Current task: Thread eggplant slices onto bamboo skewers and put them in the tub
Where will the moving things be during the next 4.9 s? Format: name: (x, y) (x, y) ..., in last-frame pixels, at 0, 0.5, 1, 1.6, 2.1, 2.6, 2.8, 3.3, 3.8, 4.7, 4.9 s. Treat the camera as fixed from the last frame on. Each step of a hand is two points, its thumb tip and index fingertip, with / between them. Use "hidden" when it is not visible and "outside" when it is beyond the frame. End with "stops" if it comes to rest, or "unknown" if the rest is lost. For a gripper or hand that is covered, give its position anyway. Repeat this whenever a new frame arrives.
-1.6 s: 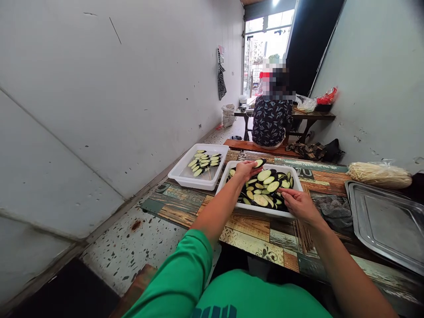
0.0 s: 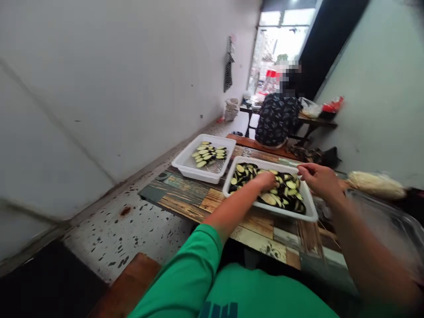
bamboo skewer: hidden hidden (314, 191) (280, 181) (278, 180) (277, 179) (277, 179) (279, 180) (289, 178) stops
eggplant slice: hidden hidden (272, 171) (266, 163) (266, 163) (269, 162) (269, 162) (273, 165) (289, 183) (293, 189) (292, 188)
right hand: (297, 170)/(293, 171) (316, 219)/(316, 222) (325, 201)/(321, 197) (288, 195)/(279, 191) unknown

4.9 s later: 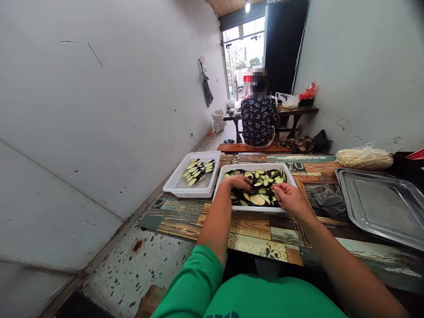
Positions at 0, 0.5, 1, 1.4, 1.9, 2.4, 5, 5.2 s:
bamboo skewer: (270, 177) (262, 181) (260, 181) (258, 180) (258, 181) (260, 180) (266, 176) (262, 177)
eggplant slice: (272, 184) (267, 186) (264, 185) (264, 184) (263, 186) (265, 185) stops
eggplant slice: (250, 185) (249, 171) (244, 162) (245, 166) (246, 165) (250, 165) (264, 176) (261, 177)
left hand: (246, 192)/(250, 188) (251, 167)/(252, 170) (243, 163)/(241, 161) (244, 166)/(244, 163) (244, 164)/(245, 163) (249, 165)/(248, 164) (252, 170)/(251, 172) unknown

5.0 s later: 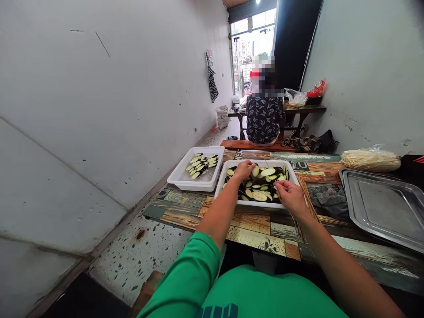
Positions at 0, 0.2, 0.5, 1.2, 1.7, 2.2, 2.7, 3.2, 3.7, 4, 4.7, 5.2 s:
bamboo skewer: (270, 172) (266, 174) (263, 177) (262, 177) (263, 177) (265, 177) (272, 173) (272, 173) (276, 172) (276, 171) (263, 178) (262, 178)
eggplant slice: (268, 172) (265, 174) (262, 177) (260, 177) (261, 178) (263, 177) (271, 171) (270, 172) (275, 170) (274, 170) (262, 177) (260, 177)
eggplant slice: (256, 170) (254, 168) (250, 163) (251, 161) (254, 162) (258, 165) (269, 165) (268, 165) (274, 163) (273, 164) (257, 170) (257, 172)
eggplant slice: hidden hidden hidden hidden hidden hidden hidden hidden hidden (260, 196) (251, 164) (249, 161)

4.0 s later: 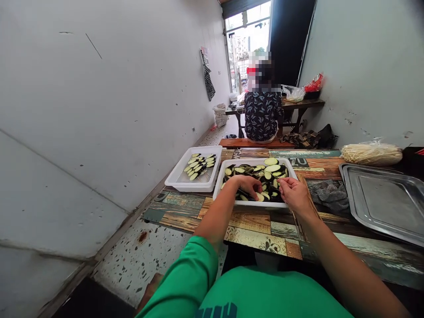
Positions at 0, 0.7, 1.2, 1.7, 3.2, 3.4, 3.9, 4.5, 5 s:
bamboo skewer: (274, 170) (261, 177) (260, 177) (260, 177) (260, 170) (264, 168) (259, 174) stops
eggplant slice: (276, 174) (265, 180) (264, 181) (265, 181) (267, 176) (268, 177) (264, 179) stops
eggplant slice: (272, 168) (260, 176) (258, 176) (259, 177) (262, 172) (264, 172) (258, 174) stops
eggplant slice: (271, 162) (255, 169) (254, 171) (255, 171) (258, 167) (263, 166) (254, 168) stops
eggplant slice: (259, 195) (249, 163) (247, 160) (249, 162) (248, 153) (254, 149) (243, 154) (244, 156) (247, 158)
left hand: (257, 201)/(258, 194) (249, 160)/(248, 160) (244, 158)/(246, 158) (250, 160)/(248, 160) (259, 159)/(261, 161) (264, 161)/(267, 165) (240, 151)/(242, 152) (242, 152)/(244, 152) (247, 153)/(248, 153)
right hand: (276, 179)/(277, 183) (269, 185)/(268, 188) (268, 186)/(269, 190) (268, 186)/(268, 190) (269, 183)/(264, 186) (271, 182)/(265, 184) (268, 184)/(264, 187) stops

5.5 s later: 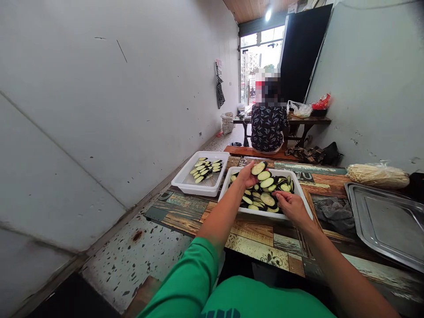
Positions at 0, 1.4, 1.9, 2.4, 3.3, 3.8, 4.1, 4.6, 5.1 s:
bamboo skewer: (267, 183) (267, 170) (209, 168) hidden hidden hidden hidden hidden hidden
bamboo skewer: hidden hidden hidden hidden hidden (304, 192) (272, 187) stops
eggplant slice: (272, 188) (272, 175) (210, 170) hidden hidden hidden hidden hidden hidden
eggplant slice: (267, 183) (267, 169) (209, 167) hidden hidden hidden hidden hidden hidden
eggplant slice: (264, 176) (264, 163) (208, 163) hidden hidden hidden hidden hidden hidden
eggplant slice: (258, 168) (258, 158) (205, 159) hidden hidden hidden hidden hidden hidden
left hand: (256, 161)/(262, 164) (267, 173)/(264, 175) unknown
right hand: (275, 194)/(270, 195) (271, 181)/(269, 183) (207, 166)/(213, 174) (281, 171)/(281, 172) (314, 215)/(318, 219) (304, 193)/(301, 194) (280, 194)/(276, 192) (279, 197)/(274, 193) (281, 198)/(274, 193)

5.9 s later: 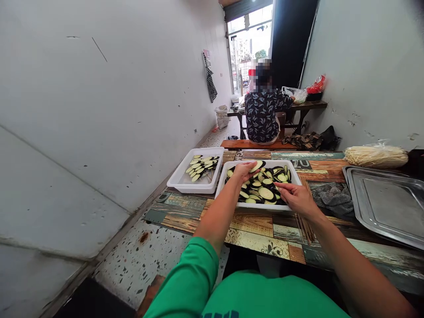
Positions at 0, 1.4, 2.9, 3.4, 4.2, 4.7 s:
eggplant slice: (257, 166) (258, 164) hidden (269, 183) stops
left hand: (258, 162)/(256, 163) (259, 161)/(258, 162) (264, 187)/(260, 185) (256, 165)/(255, 165) (247, 162)/(248, 161) (251, 160)/(248, 161)

